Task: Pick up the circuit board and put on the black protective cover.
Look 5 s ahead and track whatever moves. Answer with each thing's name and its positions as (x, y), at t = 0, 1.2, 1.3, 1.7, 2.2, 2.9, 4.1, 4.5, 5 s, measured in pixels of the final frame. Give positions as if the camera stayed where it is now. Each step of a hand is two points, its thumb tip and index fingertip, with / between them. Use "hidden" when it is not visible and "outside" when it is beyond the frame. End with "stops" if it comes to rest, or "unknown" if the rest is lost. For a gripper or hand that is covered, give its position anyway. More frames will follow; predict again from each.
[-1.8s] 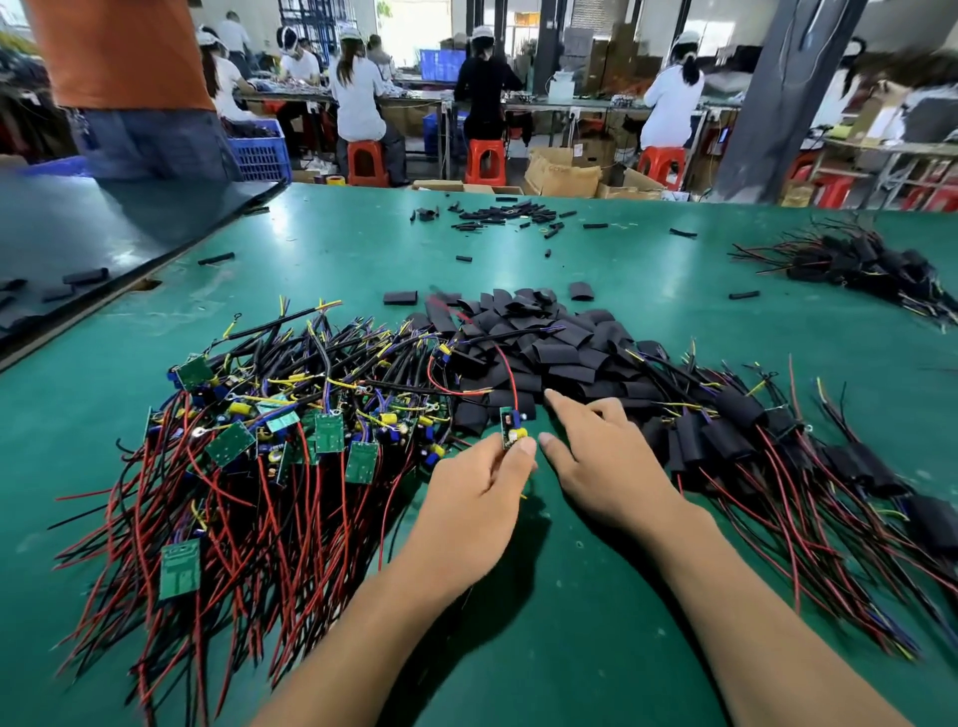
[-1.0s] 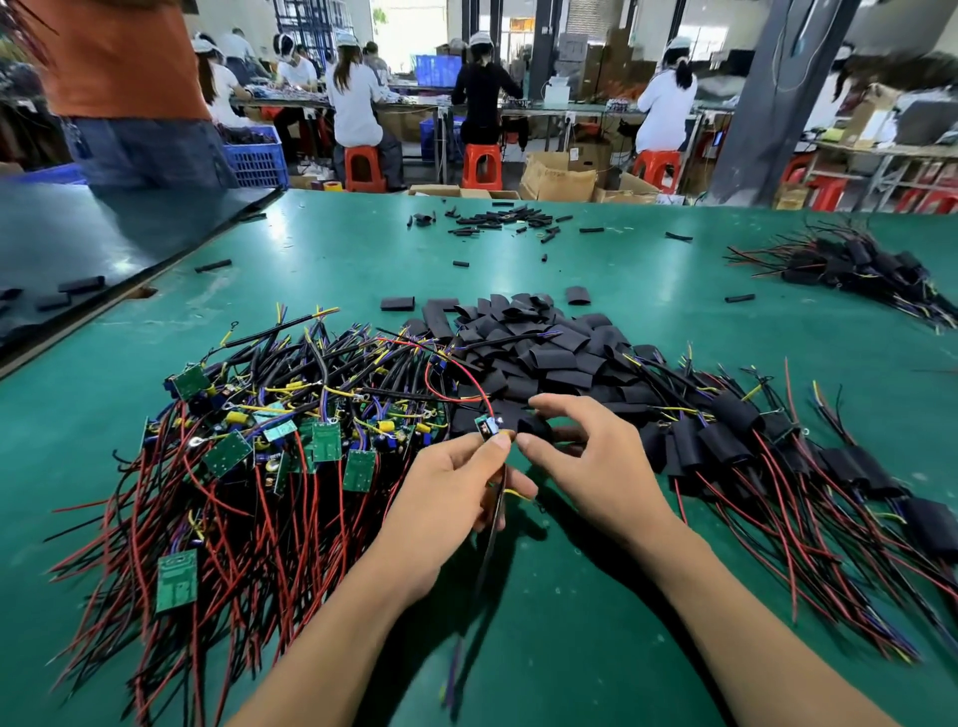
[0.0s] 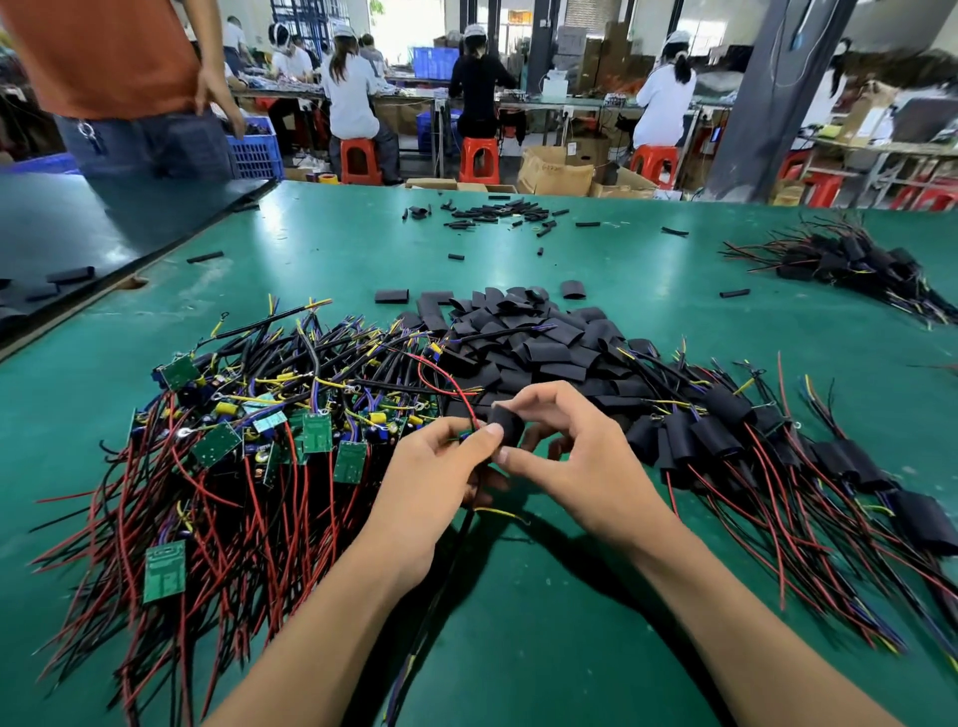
small wired circuit board: hidden hidden hidden hidden hidden hidden (495, 491) (525, 446) (521, 430)
flat black protective sleeve: (506, 424) (555, 396) (554, 396) (577, 376) (589, 365) (582, 373) (530, 417) (567, 394) (546, 405)
left hand: (498, 429)/(500, 435) (493, 432)/(529, 440) (497, 425)/(529, 431) (501, 436)/(527, 421) (484, 438)/(516, 425) (483, 435)/(513, 420) (519, 465)/(505, 441) (520, 456)/(527, 443) (512, 441)/(525, 441)
right hand: (496, 457)/(513, 411) (562, 395)/(577, 384) (564, 394)/(578, 384) (589, 377)/(602, 374) (602, 367)/(618, 361) (594, 373)/(603, 366) (537, 414)/(546, 395) (566, 399)/(577, 383) (553, 410)/(552, 391)

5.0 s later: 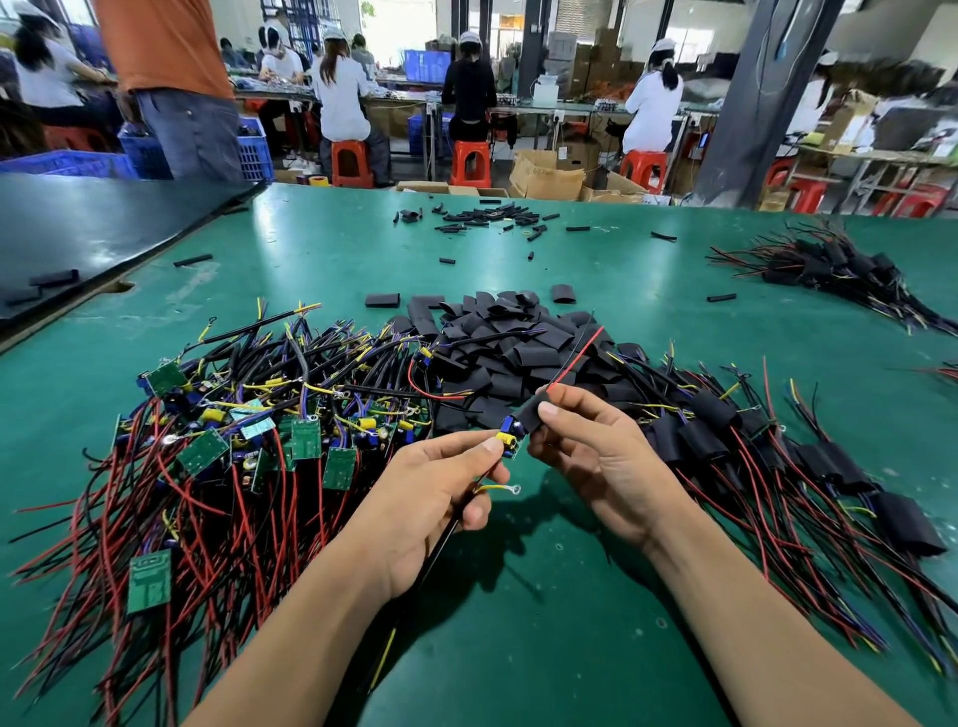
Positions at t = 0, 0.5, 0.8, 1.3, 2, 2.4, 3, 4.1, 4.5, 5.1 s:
small wired circuit board: (509, 436) (505, 436) (504, 439) (494, 440) (505, 443) (506, 456) (502, 458) (510, 445) (513, 436) (506, 443)
flat black protective sleeve: (533, 411) (527, 414) (520, 416) (507, 424) (515, 425) (523, 437) (518, 437) (521, 429) (526, 421) (510, 432)
left hand: (500, 446)/(513, 446) (494, 446)/(508, 452) (493, 446)/(508, 448) (491, 447)/(498, 450) (498, 448)/(502, 455) (493, 451)/(501, 462) (484, 448)/(500, 475) (512, 452)/(500, 442) (516, 456)/(510, 456) (517, 461)/(492, 451)
right hand: (540, 416)/(539, 397) (536, 417)/(527, 403) (528, 412)/(507, 398) (512, 421)/(495, 403) (520, 416)/(518, 416) (529, 415)/(527, 433) (521, 428)/(523, 437) (526, 402)/(520, 422) (540, 395)/(517, 408) (518, 407)/(491, 421)

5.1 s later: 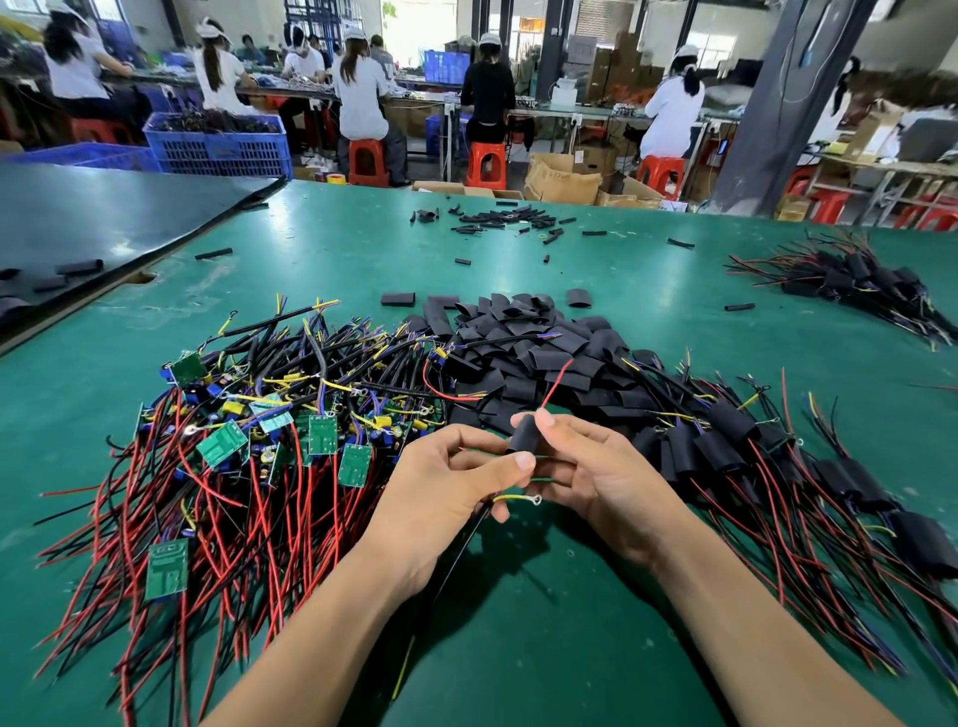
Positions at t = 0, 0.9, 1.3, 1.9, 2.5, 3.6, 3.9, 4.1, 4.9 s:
small wired circuit board: (522, 447) (520, 454) (528, 445) (519, 451) (637, 360) (685, 371) hidden hidden hidden
flat black protective sleeve: (527, 436) (527, 446) (538, 435) (527, 442) (647, 360) (689, 370) (726, 409) hidden hidden
left hand: (534, 466)/(508, 454) (512, 461)/(508, 449) (519, 460)/(513, 465) (508, 462)/(505, 471) (451, 401)/(474, 418) (478, 424)/(499, 446) (480, 427)/(499, 448) (484, 442)/(497, 451) (475, 423)/(465, 379)
right hand: (536, 412)/(507, 425) (521, 453)/(515, 444) (526, 441)/(520, 433) (514, 449)/(508, 449) (642, 366)/(622, 365) (688, 378)/(660, 363) (737, 413)/(672, 396) (724, 398)/(638, 394) (492, 447)/(470, 414)

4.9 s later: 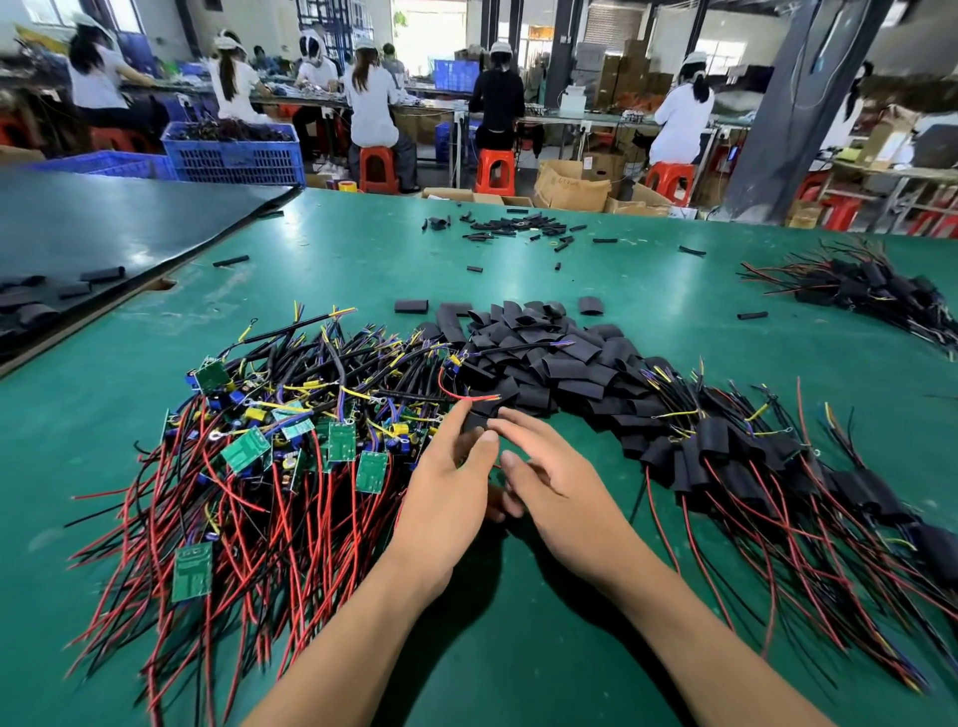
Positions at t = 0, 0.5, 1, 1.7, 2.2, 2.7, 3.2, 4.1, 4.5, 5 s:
wired circuit board with yellow and blue components: (454, 363) (454, 363) (461, 373) (481, 411) (507, 431) (558, 409) (510, 441) (437, 403) (443, 409) (461, 435)
flat black protective sleeve: (528, 431) (528, 431) (528, 431) (528, 431) (528, 431) (528, 431) (528, 431) (528, 431) (528, 431) (555, 462)
left hand: (492, 431)/(482, 387) (483, 424)/(468, 390) (510, 428)/(527, 412) (475, 412)/(511, 439) (503, 433)/(510, 434) (525, 453)/(537, 455) (536, 447)/(541, 443) (454, 394)/(458, 400) (472, 403)/(456, 396) (490, 434)/(476, 419)
right hand: (508, 455)/(486, 422) (503, 457)/(489, 424) (534, 426)/(523, 417) (571, 424)/(566, 442) (537, 444)/(542, 479) (560, 424)/(550, 397) (525, 470)/(511, 416) (535, 453)/(539, 406) (525, 464)/(551, 383) (535, 463)/(545, 443)

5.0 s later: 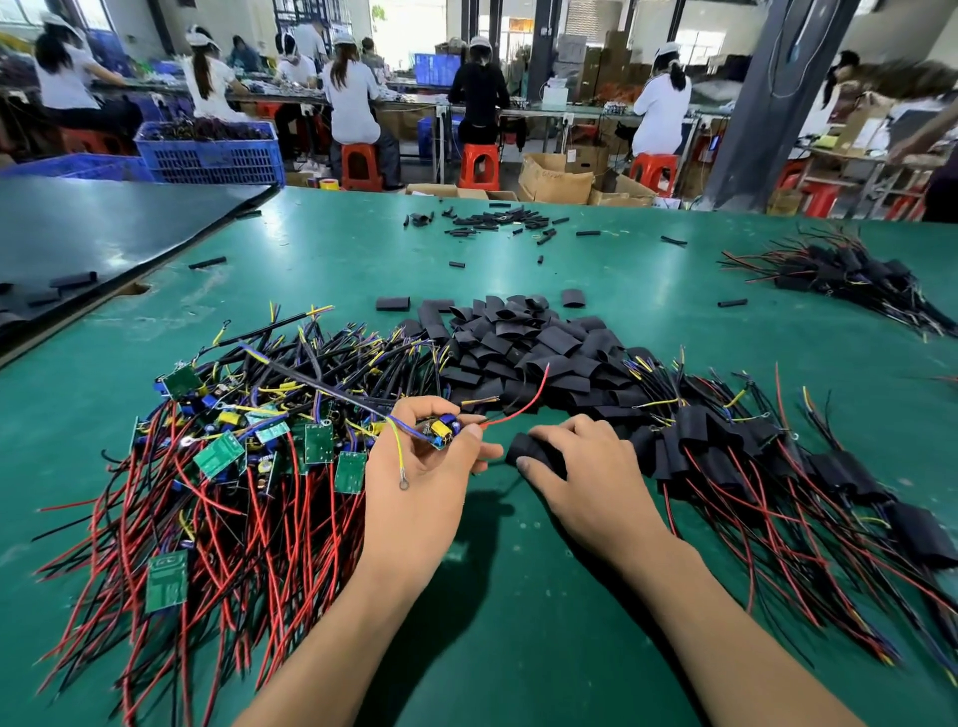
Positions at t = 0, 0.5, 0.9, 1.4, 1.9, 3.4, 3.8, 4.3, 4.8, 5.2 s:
wired circuit board with yellow and blue components: (442, 430) (431, 439) (431, 441) (451, 455) (460, 471) (437, 463) stops
flat black protective sleeve: (534, 454) (553, 423) (551, 410) (554, 439) (533, 454) (553, 421) (551, 419) (561, 422) (568, 427) (567, 431)
left hand: (469, 428)/(454, 414) (458, 433)/(448, 428) (454, 438)/(447, 431) (471, 453)/(475, 447) (470, 474)/(484, 466) (452, 463)/(472, 443) (446, 463)/(467, 459) stops
right hand: (518, 456)/(527, 436) (550, 426)/(548, 398) (542, 425)/(551, 396) (549, 431)/(552, 425) (520, 467)/(525, 437) (547, 430)/(549, 404) (545, 436)/(546, 404) (562, 432)/(555, 402) (573, 434)/(560, 413) (572, 437)/(558, 416)

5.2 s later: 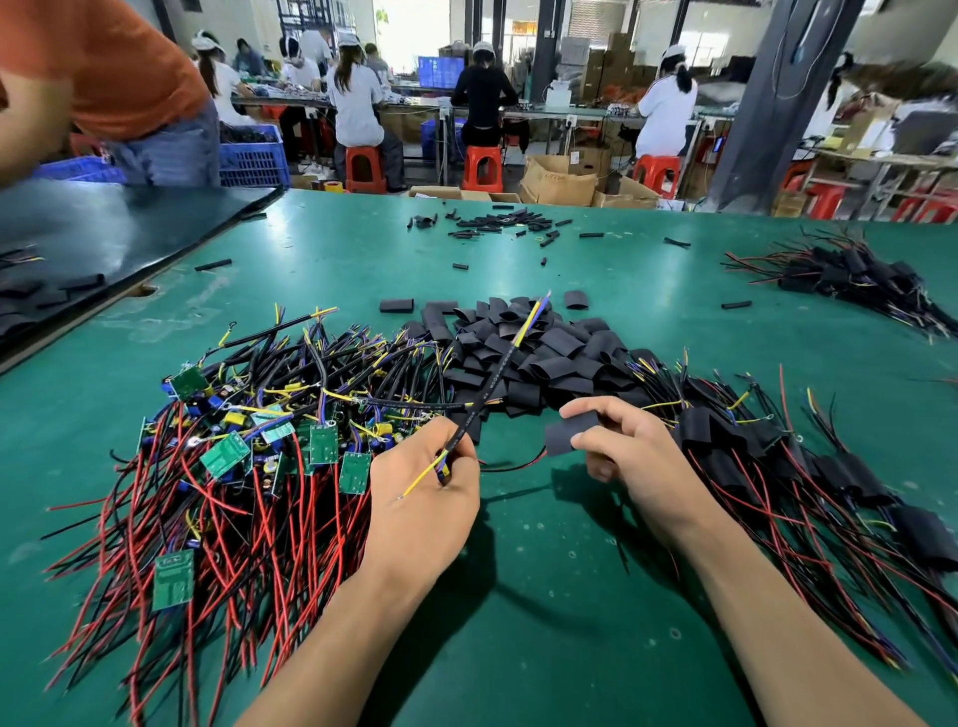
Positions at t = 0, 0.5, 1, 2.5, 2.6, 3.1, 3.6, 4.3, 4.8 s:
wired circuit board with yellow and blue components: (443, 469) (423, 451) (458, 456) (499, 419) (499, 420) (498, 418) (497, 416) (505, 428) (505, 432)
flat black protective sleeve: (570, 433) (552, 437) (500, 453) (547, 408) (546, 409) (541, 412) (539, 416) (536, 422) (532, 428)
left hand: (453, 459)/(466, 457) (454, 453)/(462, 440) (445, 395)/(475, 413) (488, 429)/(484, 423) (488, 430)/(485, 422) (493, 430)/(490, 422) (494, 429)/(495, 423) (499, 431)/(496, 433) (497, 440)/(495, 437)
right hand: (576, 439)/(561, 418) (558, 443)/(543, 422) (506, 456)/(490, 437) (548, 419)/(537, 396) (548, 419)/(538, 397) (541, 417)/(529, 407) (538, 426)/(532, 408) (535, 429)/(525, 423) (527, 434)/(523, 424)

